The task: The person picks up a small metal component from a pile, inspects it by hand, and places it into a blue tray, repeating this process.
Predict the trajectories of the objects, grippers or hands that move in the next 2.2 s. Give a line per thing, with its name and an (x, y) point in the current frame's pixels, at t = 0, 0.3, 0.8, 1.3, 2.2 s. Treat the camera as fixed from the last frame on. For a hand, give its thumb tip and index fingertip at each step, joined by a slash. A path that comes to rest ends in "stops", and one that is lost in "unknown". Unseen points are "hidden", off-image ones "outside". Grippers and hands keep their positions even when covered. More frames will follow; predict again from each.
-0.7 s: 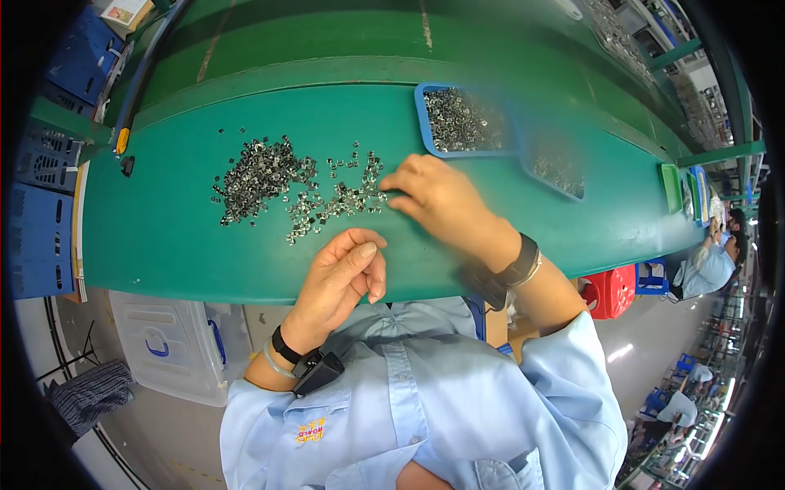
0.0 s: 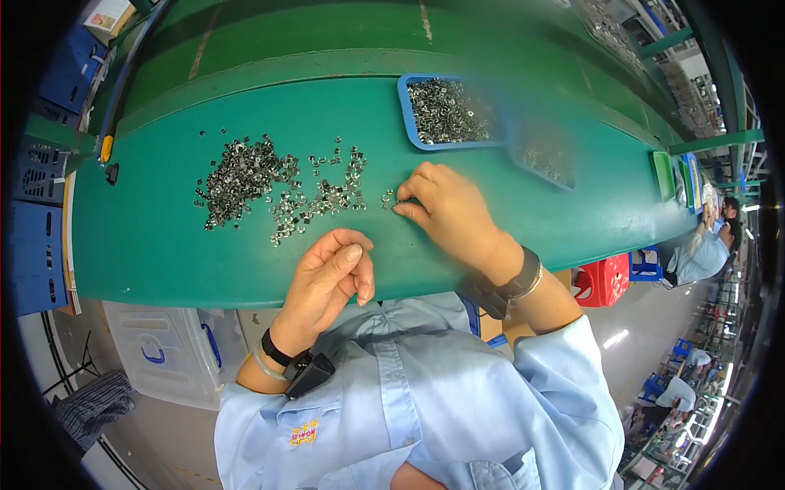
small metal component: (396, 203) (402, 219) (400, 233) (399, 248) (403, 247)
left hand: (354, 247)/(369, 247) (369, 240)/(383, 239) (388, 240)/(396, 242) (384, 243)/(397, 250) (391, 243)/(394, 251)
right hand: (408, 207)/(411, 195) (406, 227)/(408, 213) (405, 257)/(391, 226) (407, 253)/(411, 239) (410, 252)/(413, 242)

